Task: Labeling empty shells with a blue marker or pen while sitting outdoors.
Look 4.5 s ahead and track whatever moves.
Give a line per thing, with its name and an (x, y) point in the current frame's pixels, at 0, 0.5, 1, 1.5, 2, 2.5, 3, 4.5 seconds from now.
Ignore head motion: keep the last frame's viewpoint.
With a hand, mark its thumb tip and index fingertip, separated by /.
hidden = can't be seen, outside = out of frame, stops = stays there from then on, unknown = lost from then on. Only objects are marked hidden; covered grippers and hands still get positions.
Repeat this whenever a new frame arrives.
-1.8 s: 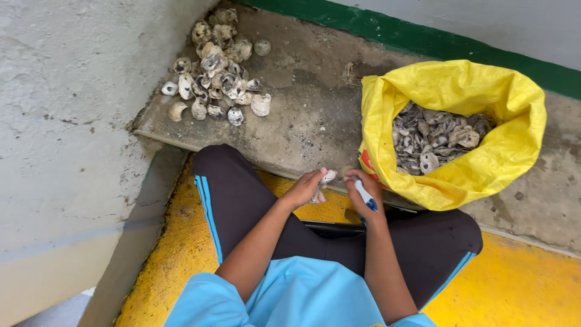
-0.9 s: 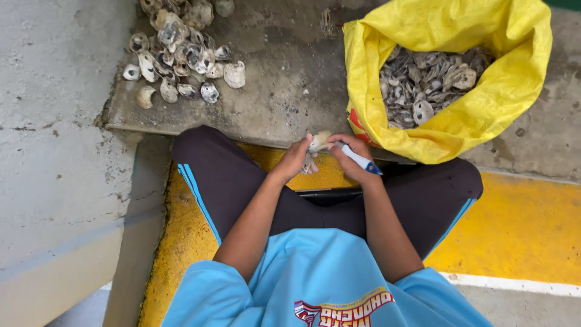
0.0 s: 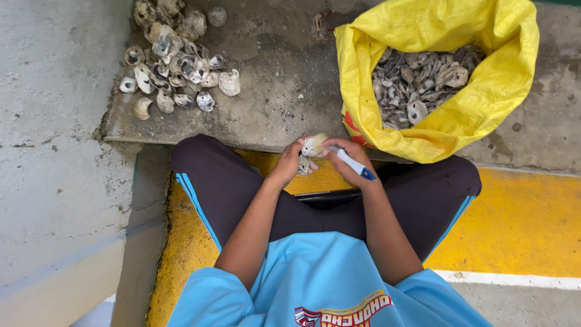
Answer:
white and blue paintbrush: (348, 160) (353, 157) (357, 153) (358, 156) (359, 154) (355, 156) (346, 159) (342, 158)
white oyster shell: (310, 146) (308, 142) (307, 141) (312, 137) (317, 146) (307, 138) (308, 139) (251, 95)
grey-white oyster shell: (304, 165) (302, 160) (301, 160) (300, 159) (305, 163) (300, 157) (301, 157) (273, 139)
left hand: (300, 139)/(317, 139) (296, 138)/(311, 132) (301, 140)/(307, 129) (301, 139)/(307, 129) (309, 142)/(317, 144) (298, 133)/(312, 140) (296, 133)/(310, 142) (244, 114)/(265, 107)

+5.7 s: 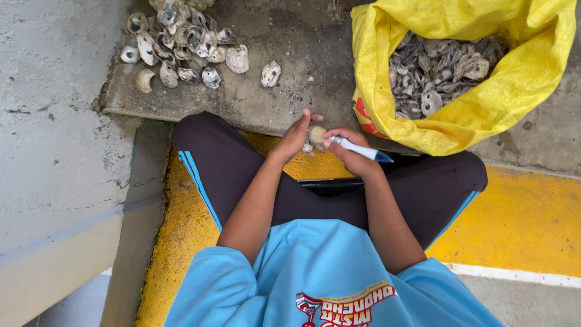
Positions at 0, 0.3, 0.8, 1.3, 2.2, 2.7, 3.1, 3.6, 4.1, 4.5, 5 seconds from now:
white and blue paintbrush: (352, 147) (349, 150) (344, 150) (353, 141) (339, 146) (348, 147) (343, 144) (340, 147) (345, 145) stops
white oyster shell: (271, 74) (271, 74) (244, 33) (220, 32) stops
grey-white oyster shell: (309, 144) (310, 143) (312, 142) (314, 141) (308, 136) (313, 139) (313, 136) (309, 135) (309, 137) (308, 132) (311, 132)
left hand: (305, 112)/(322, 121) (298, 93)/(279, 79) (260, 48)/(232, 44) (314, 114)/(323, 125) (305, 106)/(320, 121) (310, 107)/(324, 124) (308, 105)/(322, 123) (305, 104)/(322, 123) (305, 105)/(323, 124) (306, 104)/(322, 122) (309, 107)/(325, 121)
right hand: (325, 146)/(323, 140) (326, 145)/(325, 142) (325, 149)/(325, 144) (331, 138)/(328, 129) (326, 144)/(322, 135) (324, 148)/(321, 142) (327, 142)/(325, 135) (325, 140)/(324, 135) (323, 145)/(321, 139) (326, 142)/(326, 136) (320, 148)/(318, 141)

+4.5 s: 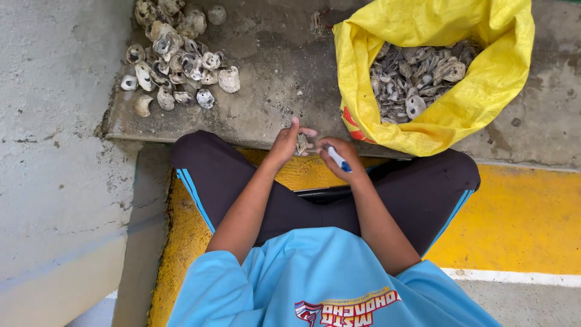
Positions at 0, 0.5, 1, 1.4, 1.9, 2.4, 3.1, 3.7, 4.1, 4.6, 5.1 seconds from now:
white and blue paintbrush: (335, 156) (336, 157) (337, 156) (338, 157) (342, 157) (333, 157) (341, 153) (348, 151) (340, 157) (341, 153) (335, 157)
right hand: (318, 152)/(318, 145) (313, 158)/(310, 151) (316, 156)/(311, 150) (312, 158)/(308, 153) (319, 156)/(316, 151) (318, 156)/(315, 150) (319, 151)/(317, 146) (322, 151)/(320, 144) (315, 157)/(312, 152) (318, 152)/(316, 146) (315, 151)/(312, 144)

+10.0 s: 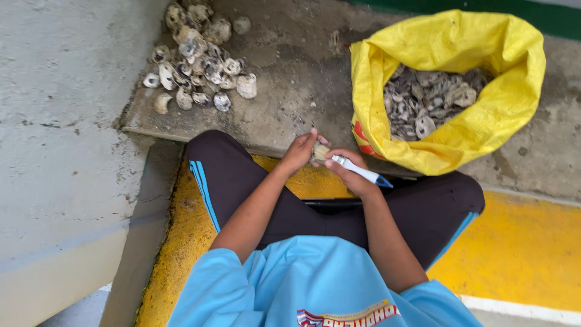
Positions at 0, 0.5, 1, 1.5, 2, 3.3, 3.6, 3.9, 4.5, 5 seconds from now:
white and blue paintbrush: (352, 167) (351, 170) (345, 173) (354, 172) (345, 171) (359, 164) (359, 163) (366, 165) (364, 164) (357, 164)
left hand: (314, 131)/(325, 145) (314, 131)/(325, 145) (315, 133)/(325, 147) (316, 133)/(325, 148) (315, 131)/(325, 145) (320, 144)/(332, 134) (323, 141)/(329, 130) (328, 149)/(334, 134) (319, 135)/(332, 135) (326, 141)/(333, 138)
right hand: (326, 164)/(325, 159) (330, 164)/(329, 159) (323, 171)/(323, 165) (328, 166)/(328, 160) (327, 166)/(327, 160) (336, 157)/(336, 153) (335, 158)/(335, 153) (341, 155)/(340, 151) (340, 154)/(340, 151) (335, 158)/(334, 153)

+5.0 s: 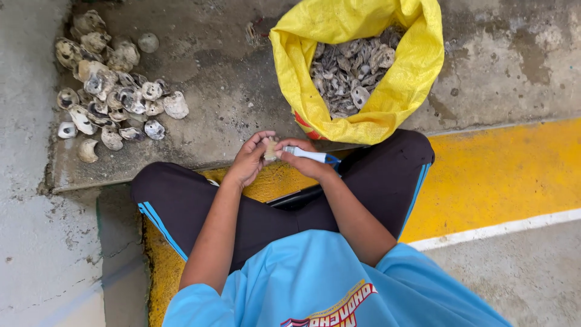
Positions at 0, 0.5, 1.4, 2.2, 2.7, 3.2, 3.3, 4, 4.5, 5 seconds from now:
white and blue paintbrush: (303, 153) (310, 150) (307, 154) (316, 150) (308, 158) (310, 154) (304, 155) (315, 149) (301, 157) (307, 155)
right hand: (280, 154)/(278, 150) (282, 152)/(280, 148) (281, 157)/(280, 153) (289, 147)/(288, 143) (283, 155)/(283, 150) (283, 155)/(281, 150) (282, 154)/(282, 148) (286, 150)/(286, 145) (280, 153)/(280, 149) (276, 159)/(275, 155)

